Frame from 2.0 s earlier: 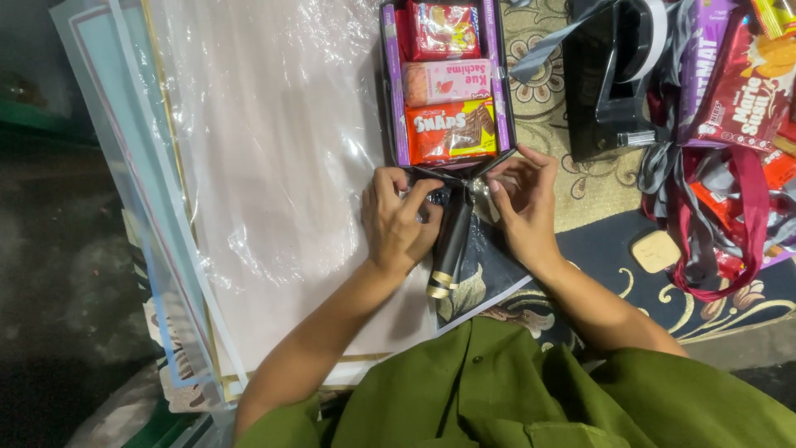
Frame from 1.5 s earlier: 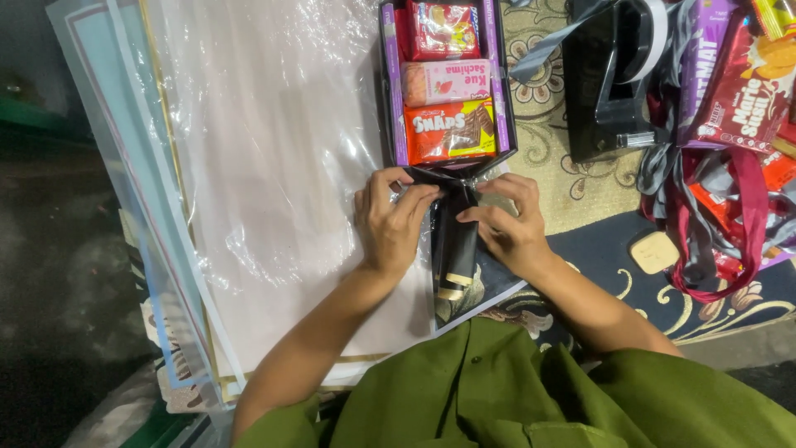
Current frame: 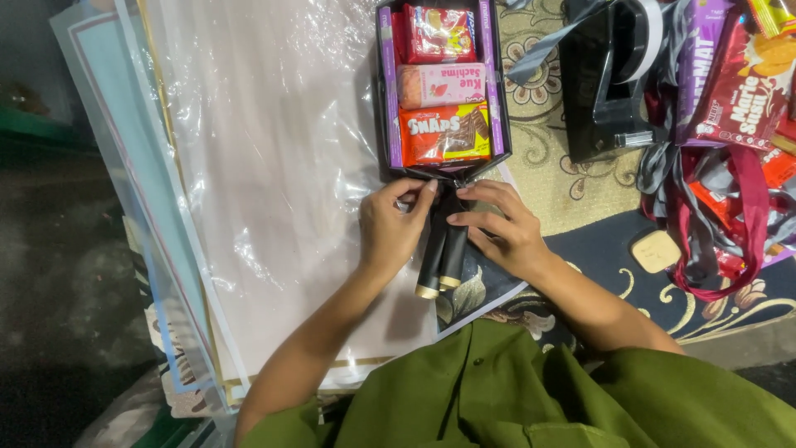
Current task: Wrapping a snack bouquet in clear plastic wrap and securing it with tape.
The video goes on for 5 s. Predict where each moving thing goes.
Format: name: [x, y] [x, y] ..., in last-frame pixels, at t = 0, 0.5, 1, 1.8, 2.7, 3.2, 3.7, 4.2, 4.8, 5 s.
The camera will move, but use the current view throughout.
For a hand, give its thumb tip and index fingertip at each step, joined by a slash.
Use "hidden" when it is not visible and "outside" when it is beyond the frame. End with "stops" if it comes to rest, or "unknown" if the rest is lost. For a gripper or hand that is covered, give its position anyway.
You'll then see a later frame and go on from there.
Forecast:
clear plastic sheet with white border: [305, 177] [305, 177] [305, 177] [305, 177] [304, 179] [305, 172] [311, 171] [373, 195] [432, 150] [432, 147]
left hand: [434, 184]/[430, 191] [439, 185]/[430, 197] [449, 211]/[463, 197] [396, 192]/[393, 156] [403, 179]/[375, 139] [372, 186]/[366, 134] [328, 177]/[298, 132] [423, 172]/[405, 123] [289, 127]/[281, 106] [335, 134]/[315, 99]
right hand: [456, 220]/[450, 216] [454, 223]/[448, 219] [464, 215]/[455, 210] [511, 178]/[521, 140] [479, 198]/[481, 147] [481, 198]/[480, 149] [492, 191]/[496, 130] [463, 185]/[438, 116] [513, 123]/[515, 45] [531, 120]/[534, 36]

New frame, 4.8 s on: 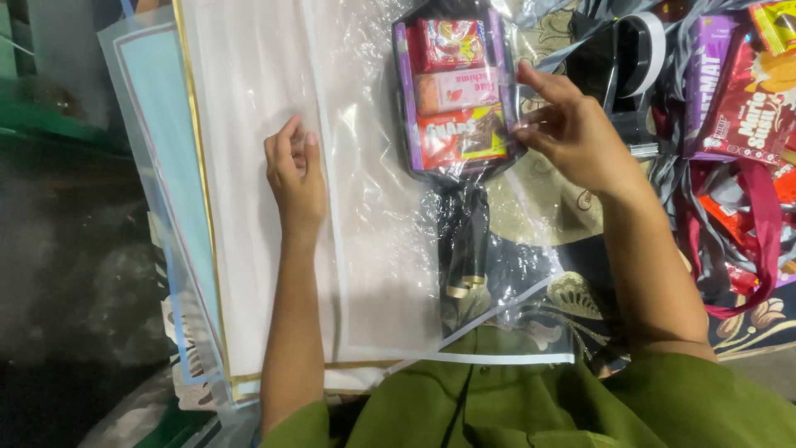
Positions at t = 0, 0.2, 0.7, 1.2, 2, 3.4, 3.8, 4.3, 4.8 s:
clear plastic sheet with white border: [442, 162] [441, 159] [459, 154] [457, 151] [455, 139] stops
left hand: [307, 137]/[301, 118] [350, 145]/[333, 111] [414, 203]/[391, 128] [432, 211]/[397, 136] [432, 211]/[401, 129] [437, 206]/[390, 125] [405, 182]/[398, 135] [404, 182]/[397, 140] [404, 173]/[348, 137]
right hand: [519, 137]/[523, 64] [538, 135]/[541, 57] [502, 124]/[528, 52] [472, 136]/[498, 71] [494, 124]/[491, 79] [500, 126]/[514, 75] [513, 118]/[529, 56] [463, 134]/[482, 62] [400, 132]/[421, 56]

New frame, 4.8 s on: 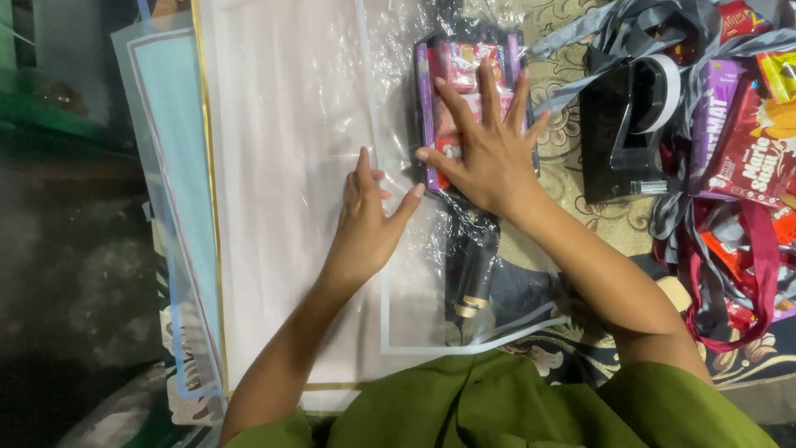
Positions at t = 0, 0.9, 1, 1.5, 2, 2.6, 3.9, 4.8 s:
black-wrapped snack bouquet: [474, 117] [472, 115] [473, 113] [479, 107] [485, 99] [508, 95] [447, 141] [460, 141]
clear plastic sheet with white border: [473, 159] [474, 155] [476, 154] [475, 151] [481, 143] [542, 170] [435, 178] [443, 182]
left hand: [420, 191]/[364, 150] [419, 185]/[415, 167] [418, 184]/[415, 168] [430, 155]/[429, 172] [400, 130]/[439, 160] [425, 105]/[402, 71] [363, 181]/[356, 158] [387, 196]/[363, 160]
right hand: [418, 150]/[442, 76] [420, 147]/[439, 83] [420, 147]/[440, 83] [429, 140]/[455, 76] [444, 124]/[468, 65] [549, 110]/[531, 66] [485, 172]/[507, 133] [501, 179]/[524, 130]

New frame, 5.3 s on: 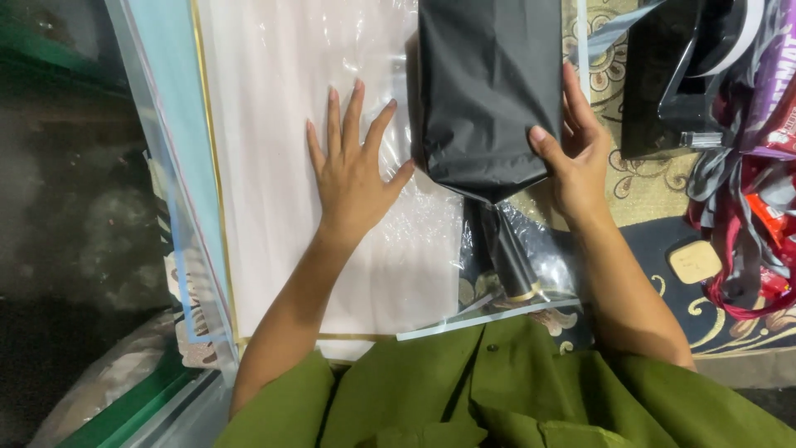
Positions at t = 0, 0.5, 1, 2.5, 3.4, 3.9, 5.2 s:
black-wrapped snack bouquet: [489, 85] [478, 88] [479, 91] [483, 99] stops
left hand: [410, 161]/[392, 105] [420, 159]/[395, 100] [419, 155]/[393, 103] [409, 157]/[395, 102] [405, 164]/[386, 108] [398, 166]/[365, 157] [406, 161]/[412, 134]
right hand: [533, 128]/[567, 66] [529, 132]/[548, 76] [530, 130]/[550, 78] [538, 145]/[552, 82] [541, 147]/[552, 84] [478, 179]/[514, 107] [469, 198]/[501, 116]

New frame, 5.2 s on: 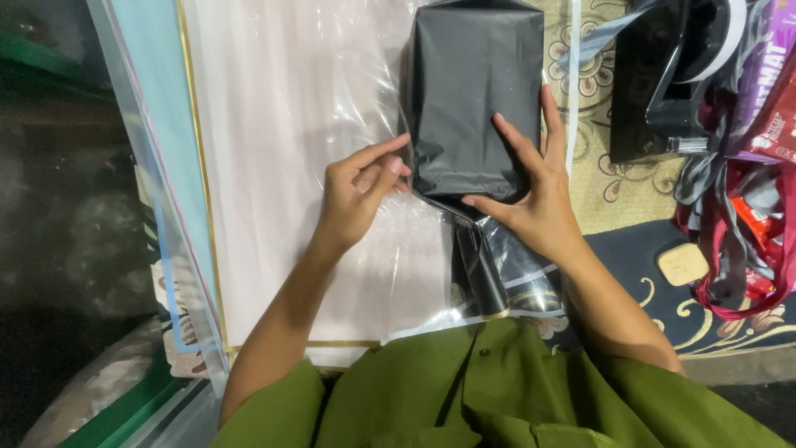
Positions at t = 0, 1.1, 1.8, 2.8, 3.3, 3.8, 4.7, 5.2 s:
left hand: [399, 164]/[405, 137] [442, 197]/[437, 150] [442, 192]/[437, 153] [437, 188]/[444, 148] [424, 175]/[436, 145] [425, 176]/[435, 138] [421, 183]/[440, 151] [448, 206]/[439, 149]
right hand: [463, 201]/[494, 119] [464, 210]/[491, 120] [419, 83]/[423, 30] outside/[455, 9] outside/[443, 4] [442, 37]/outside [534, 173]/[554, 130] [514, 186]/[531, 141]

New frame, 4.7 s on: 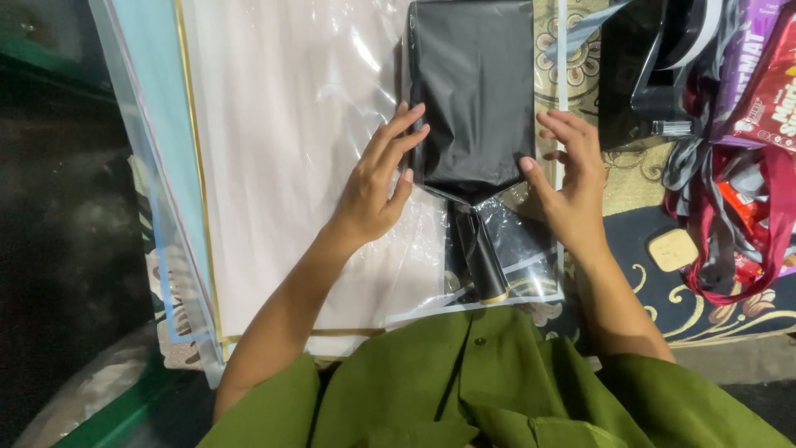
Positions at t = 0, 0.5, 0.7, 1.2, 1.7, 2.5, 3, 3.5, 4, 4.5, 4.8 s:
left hand: [413, 167]/[431, 135] [440, 190]/[431, 133] [444, 193]/[431, 133] [413, 167]/[430, 133] [418, 167]/[426, 118] [430, 124]/[417, 49] [427, 121]/[433, 70] [432, 129]/[436, 67] [428, 122]/[436, 62] [431, 122]/[436, 72] [430, 126]/[437, 76]
right hand: [524, 156]/[542, 113] [505, 169]/[520, 124] [489, 186]/[482, 161] [516, 164]/[504, 154] [471, 144]/[459, 118] [458, 131]/[451, 90] [458, 128]/[449, 86] [456, 131]/[461, 74] stops

